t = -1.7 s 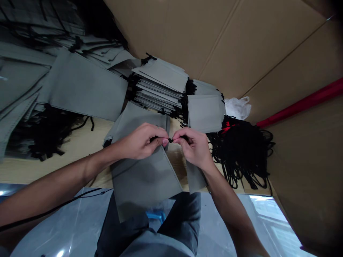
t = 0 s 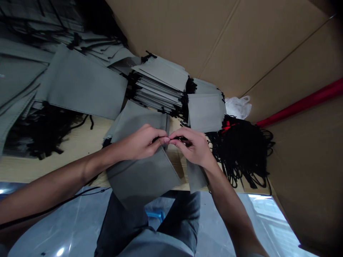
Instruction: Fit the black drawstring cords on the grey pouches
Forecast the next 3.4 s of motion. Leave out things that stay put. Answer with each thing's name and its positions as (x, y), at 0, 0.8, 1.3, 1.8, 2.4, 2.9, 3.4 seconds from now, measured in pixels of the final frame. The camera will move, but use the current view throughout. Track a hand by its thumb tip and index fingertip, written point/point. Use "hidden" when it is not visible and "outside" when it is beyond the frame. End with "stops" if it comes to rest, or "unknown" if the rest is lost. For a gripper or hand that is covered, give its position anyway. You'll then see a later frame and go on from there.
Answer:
grey fabric pouch: (143, 176) (137, 198) (146, 171) (149, 171) (152, 172) (151, 173) (147, 172)
black drawstring cord: (170, 138) (171, 147) (167, 134) (168, 132) (170, 132) (172, 132) (171, 130)
left hand: (169, 140)/(159, 148) (169, 150)/(154, 158) (167, 136)/(175, 128) (168, 136)/(168, 131) (172, 132)/(170, 131) (173, 135)/(170, 133) (172, 132)/(170, 130)
right hand: (172, 141)/(169, 140) (175, 148)/(176, 143) (180, 134)/(172, 130) (182, 133)/(175, 132) (171, 136)/(170, 134) (172, 135)/(180, 130) (182, 132)/(181, 128)

